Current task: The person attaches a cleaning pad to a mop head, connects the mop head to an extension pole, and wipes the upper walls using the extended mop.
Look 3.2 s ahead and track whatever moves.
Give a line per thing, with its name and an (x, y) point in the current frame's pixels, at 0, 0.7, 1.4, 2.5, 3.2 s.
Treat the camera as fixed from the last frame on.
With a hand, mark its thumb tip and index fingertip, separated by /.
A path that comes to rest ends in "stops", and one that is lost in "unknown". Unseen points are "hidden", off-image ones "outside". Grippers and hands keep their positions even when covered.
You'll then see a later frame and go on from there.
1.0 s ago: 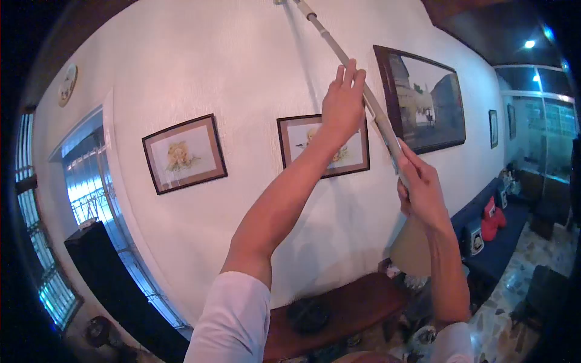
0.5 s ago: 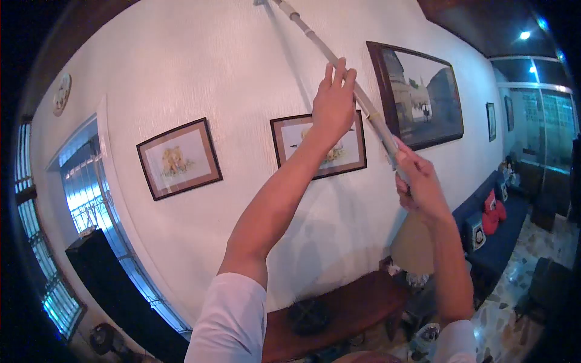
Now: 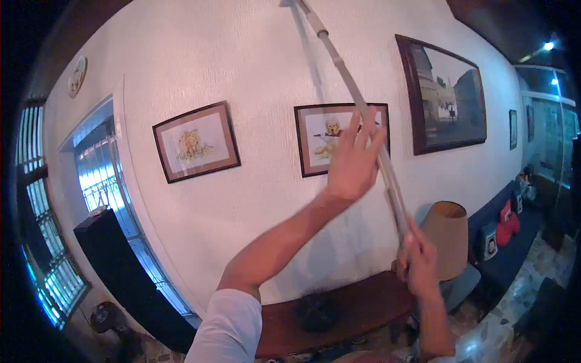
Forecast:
mop with long telescopic pole: (367, 116) (357, 75) (363, 87) (397, 142) (402, 188)
left hand: (368, 158)/(379, 128) (352, 102)/(364, 77) (358, 115)/(371, 95) (390, 159)/(402, 136) (402, 166)/(411, 185)
right hand: (408, 234)/(405, 216) (393, 154)/(381, 144) (393, 179)/(378, 173) (412, 293)/(418, 276) (405, 348)/(420, 340)

